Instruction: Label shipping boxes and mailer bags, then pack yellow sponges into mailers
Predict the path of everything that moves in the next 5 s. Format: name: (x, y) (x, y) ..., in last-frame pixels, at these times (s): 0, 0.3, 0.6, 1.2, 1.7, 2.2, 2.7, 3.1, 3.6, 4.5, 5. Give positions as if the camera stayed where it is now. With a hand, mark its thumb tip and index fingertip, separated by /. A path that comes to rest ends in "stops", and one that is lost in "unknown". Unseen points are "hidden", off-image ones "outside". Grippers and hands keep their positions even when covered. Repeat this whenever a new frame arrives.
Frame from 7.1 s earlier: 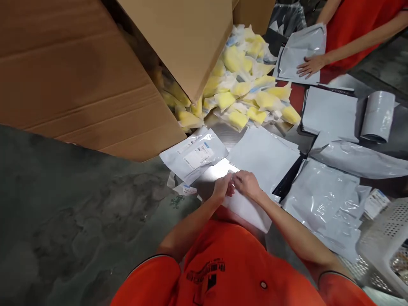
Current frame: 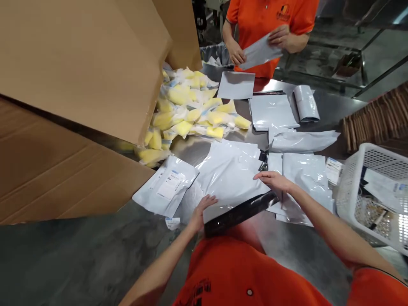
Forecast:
grey plastic mailer bag: (235, 192) (226, 202) (230, 213) (232, 208) (233, 218) (235, 214) (235, 219) (236, 218) (239, 219) (232, 215) (224, 209)
left hand: (214, 211)/(218, 201) (202, 223)/(206, 219) (200, 214)/(198, 225) (197, 206)/(198, 213) (204, 210)/(198, 207) (223, 217)/(220, 204) (220, 217)/(217, 205) (210, 212)/(211, 207) (205, 193)/(209, 198) (230, 220)/(226, 203) (240, 226)/(241, 209)
right hand: (258, 180)/(252, 179) (258, 217)/(255, 221) (251, 225)/(257, 234) (250, 212)/(254, 219) (251, 212)/(254, 224) (251, 208)/(255, 213) (206, 199)/(209, 198) (208, 195)/(210, 196) (208, 196)/(211, 198) (216, 183)/(216, 187) unknown

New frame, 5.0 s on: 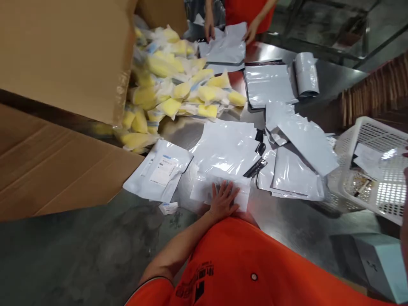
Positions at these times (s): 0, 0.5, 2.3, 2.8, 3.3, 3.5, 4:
grey plastic mailer bag: (221, 190) (219, 190) (327, 164) stops
grey plastic mailer bag: (226, 149) (226, 149) (226, 149) (226, 149) (224, 150) (221, 158) (222, 154)
wrapped yellow sponge: hidden hidden hidden hidden (278, 168) (266, 178) (246, 187)
left hand: (237, 205)/(238, 189) (223, 188)/(223, 175) (207, 104)/(202, 102) (247, 142)/(239, 147) (236, 177)/(233, 178) (233, 182)/(232, 180) (227, 175)/(228, 178)

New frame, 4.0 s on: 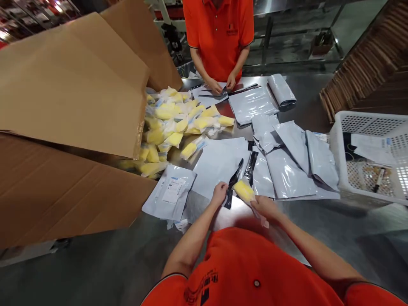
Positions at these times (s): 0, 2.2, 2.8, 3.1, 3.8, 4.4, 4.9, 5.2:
grey plastic mailer bag: (220, 168) (230, 178) (230, 186) (223, 202) (221, 205) (218, 206) (220, 201) (219, 203)
left hand: (226, 186)/(228, 189) (216, 198)/(221, 184) (211, 204)/(216, 195) (203, 210)/(208, 204) (202, 216)/(210, 210) (199, 203)/(196, 210) unknown

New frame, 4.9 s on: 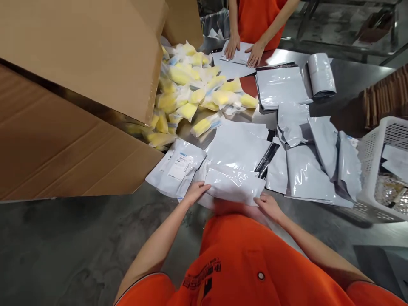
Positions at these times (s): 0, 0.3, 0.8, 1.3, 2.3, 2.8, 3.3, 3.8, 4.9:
clear adhesive backing strip: hidden hidden hidden hidden hidden hidden (231, 173) (227, 171) (292, 149)
right hand: (255, 198)/(261, 207) (255, 200)/(258, 208) (251, 198)/(260, 205) (221, 173)/(223, 175) (213, 164)/(217, 168) (213, 164)/(217, 168) (216, 163)/(217, 167) (215, 162)/(215, 166) (312, 122)/(317, 123)

